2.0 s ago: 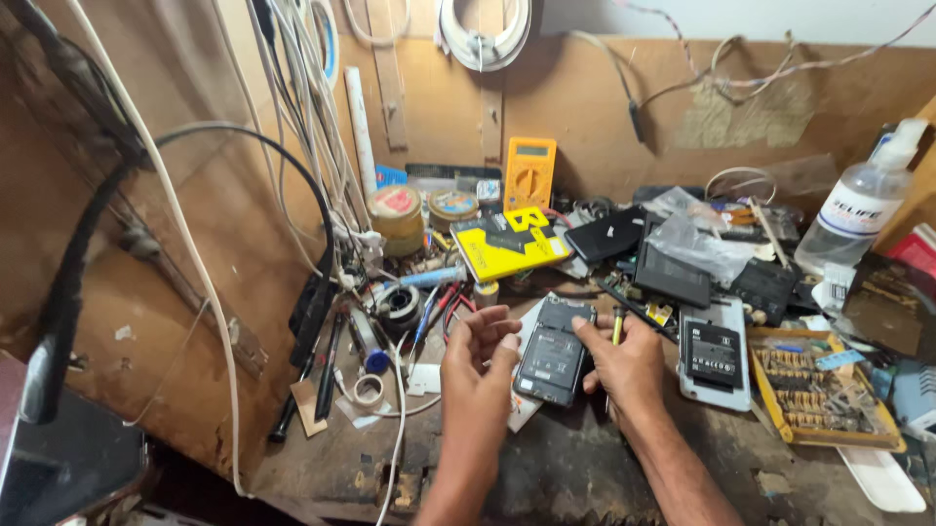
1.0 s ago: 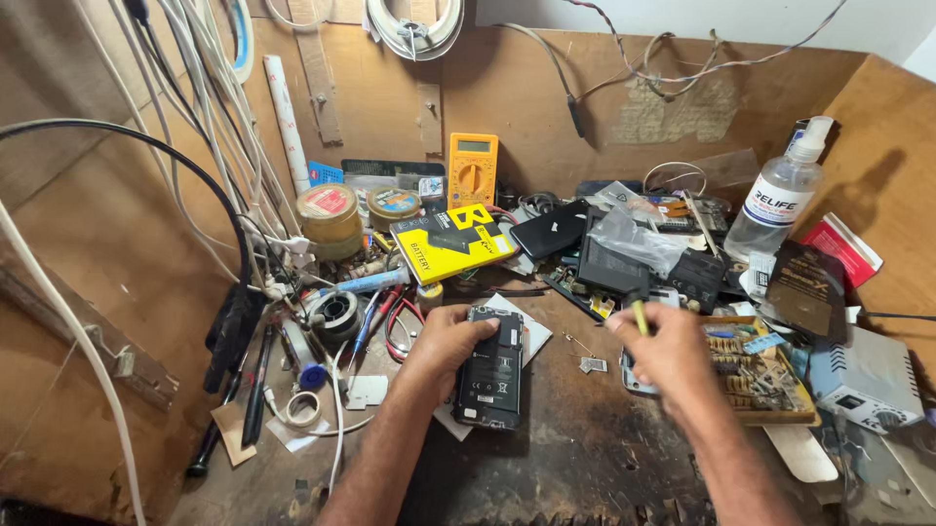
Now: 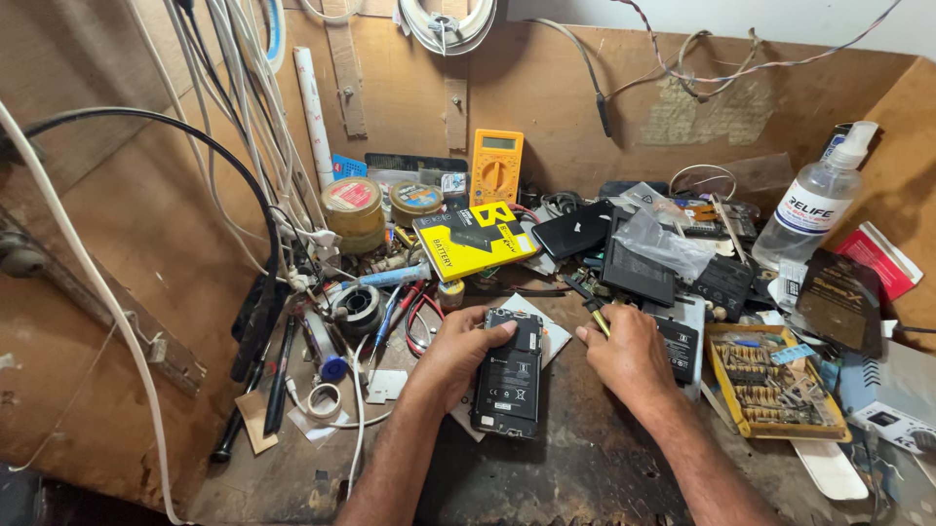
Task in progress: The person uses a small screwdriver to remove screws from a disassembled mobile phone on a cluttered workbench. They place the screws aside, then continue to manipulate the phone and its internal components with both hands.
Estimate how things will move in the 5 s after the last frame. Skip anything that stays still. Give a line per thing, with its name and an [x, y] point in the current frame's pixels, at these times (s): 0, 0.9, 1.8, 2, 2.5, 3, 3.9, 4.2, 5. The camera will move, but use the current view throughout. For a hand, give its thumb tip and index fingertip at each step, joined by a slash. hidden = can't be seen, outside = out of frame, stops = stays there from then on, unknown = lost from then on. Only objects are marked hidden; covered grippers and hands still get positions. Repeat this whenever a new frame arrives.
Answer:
small yellow screwdriver: [601, 323] [598, 344] [604, 350] [600, 350] [610, 324] [552, 297] [562, 309] [553, 310] [543, 304]
left hand: [514, 326]/[519, 320] [524, 330]/[529, 321] [524, 329]/[517, 333] [525, 328]/[522, 332] [524, 324]/[534, 317] [531, 331]/[539, 324] stops
right hand: [580, 329]/[601, 331] [577, 353]/[595, 349] [576, 354]/[597, 354] [579, 353]/[597, 353] [586, 323]/[589, 333] [526, 302]/[529, 312] [538, 318]/[545, 309] [537, 318]/[539, 302] [534, 310]/[537, 291]

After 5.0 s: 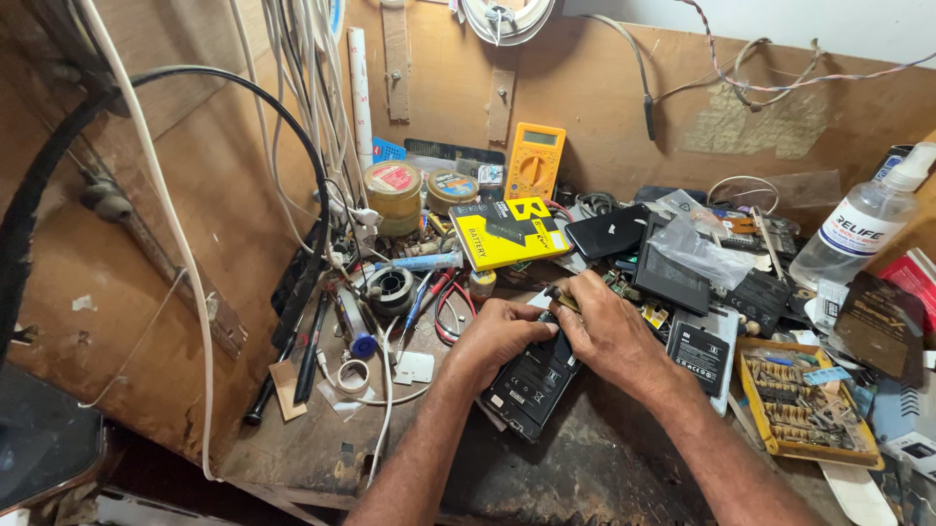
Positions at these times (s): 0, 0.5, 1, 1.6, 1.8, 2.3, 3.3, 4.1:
small yellow screwdriver: [567, 304] [562, 303] [581, 299] [574, 296] [576, 297] [580, 298] [579, 298] [638, 301]
right hand: [558, 309]/[562, 291] [558, 311]/[563, 296] [561, 301]/[574, 302] [549, 301]/[560, 315] [550, 304]/[560, 315] [552, 301]/[560, 314] [550, 304]/[555, 313] [646, 260]/[617, 266]

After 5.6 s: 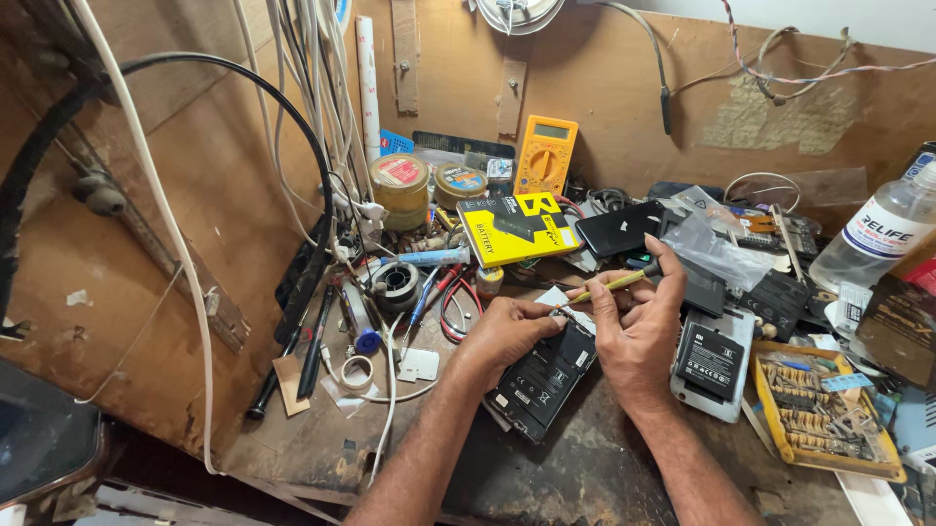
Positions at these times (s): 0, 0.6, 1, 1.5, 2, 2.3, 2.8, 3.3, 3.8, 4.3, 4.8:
small yellow screwdriver: [610, 286] [609, 288] [609, 286] [610, 287] [628, 278] [591, 288] [592, 292] [640, 269] [614, 282] [608, 287] [606, 288]
right hand: [594, 286]/[645, 239] [595, 285]/[645, 239] [592, 284]/[644, 238] [594, 285]/[644, 239] [614, 273]/[638, 241] [569, 296]/[572, 292] [563, 302]/[568, 296] [623, 271]/[608, 266] [612, 273]/[626, 258] [609, 283]/[642, 244] [606, 283]/[639, 245]

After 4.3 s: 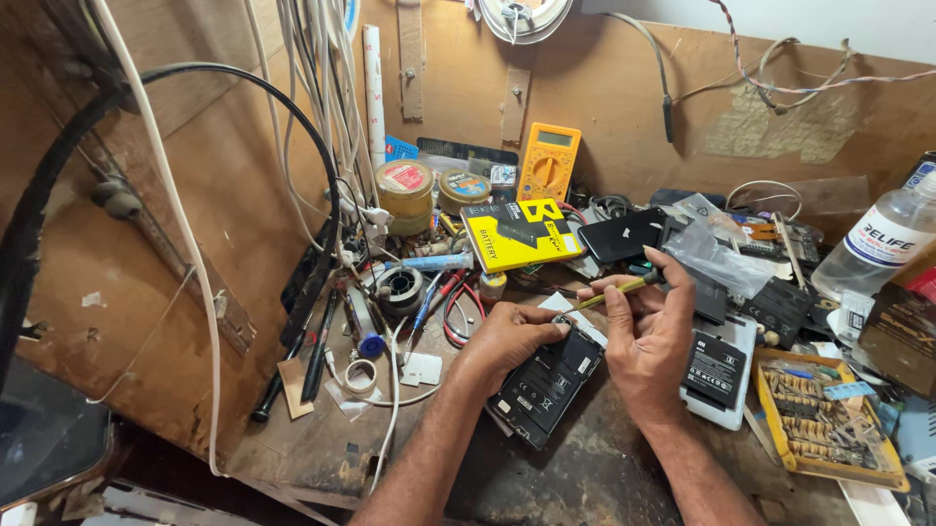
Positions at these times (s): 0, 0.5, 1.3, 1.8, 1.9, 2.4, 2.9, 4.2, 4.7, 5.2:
right hand: [611, 289]/[645, 251] [609, 290]/[641, 252] [612, 292]/[646, 254] [609, 291]/[642, 253] [608, 292]/[641, 253] [611, 292]/[644, 254] [611, 292]/[644, 254] [611, 293]/[644, 255] [598, 284]/[626, 248] [589, 275]/[615, 257]

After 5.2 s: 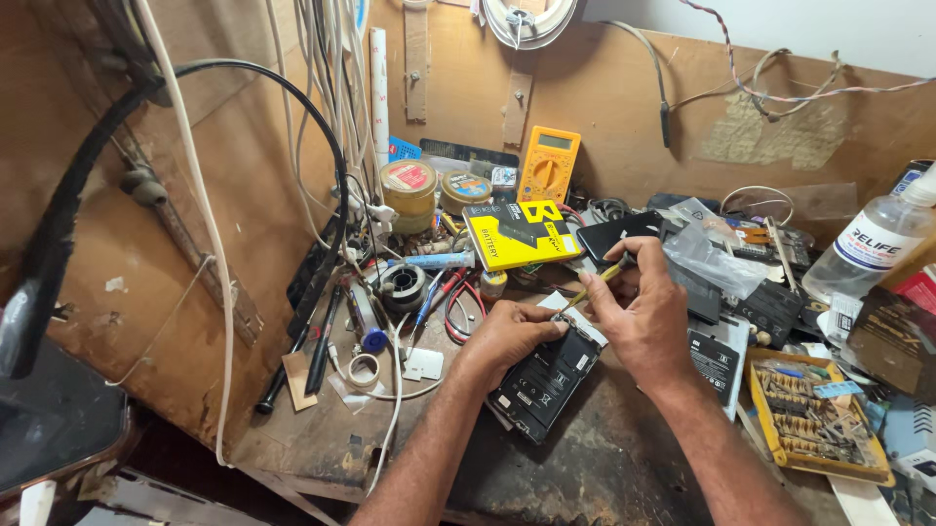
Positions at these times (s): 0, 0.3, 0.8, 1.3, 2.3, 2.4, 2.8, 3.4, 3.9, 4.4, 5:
right hand: [586, 275]/[612, 258] [591, 280]/[610, 255] [597, 284]/[614, 258] [603, 288]/[623, 261] [597, 287]/[615, 264] [593, 287]/[612, 264] [587, 282]/[606, 262] [589, 288]/[597, 259] [584, 285]/[596, 258] [576, 284]/[593, 256] [576, 285]/[595, 257]

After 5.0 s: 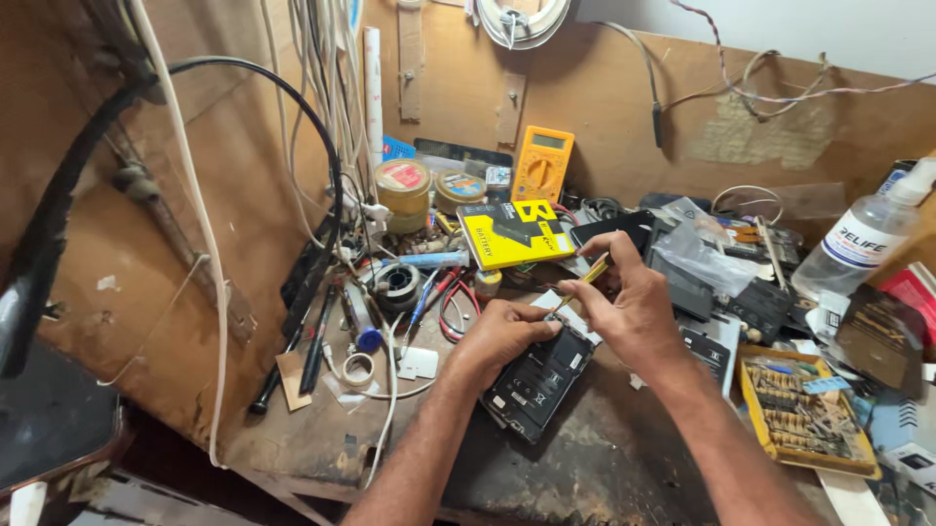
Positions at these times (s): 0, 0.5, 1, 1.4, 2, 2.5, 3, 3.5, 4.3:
small yellow screwdriver: [584, 282] [585, 282] [585, 280] [583, 282] [580, 279] [580, 279] [579, 280] [580, 280] [621, 293]
right hand: [570, 284]/[589, 256] [565, 286]/[587, 254] [566, 285]/[588, 258] [562, 286]/[589, 261] [566, 282]/[582, 252] [563, 282]/[581, 256] [558, 284]/[581, 262] [561, 282]/[581, 259] [608, 284]/[636, 259]

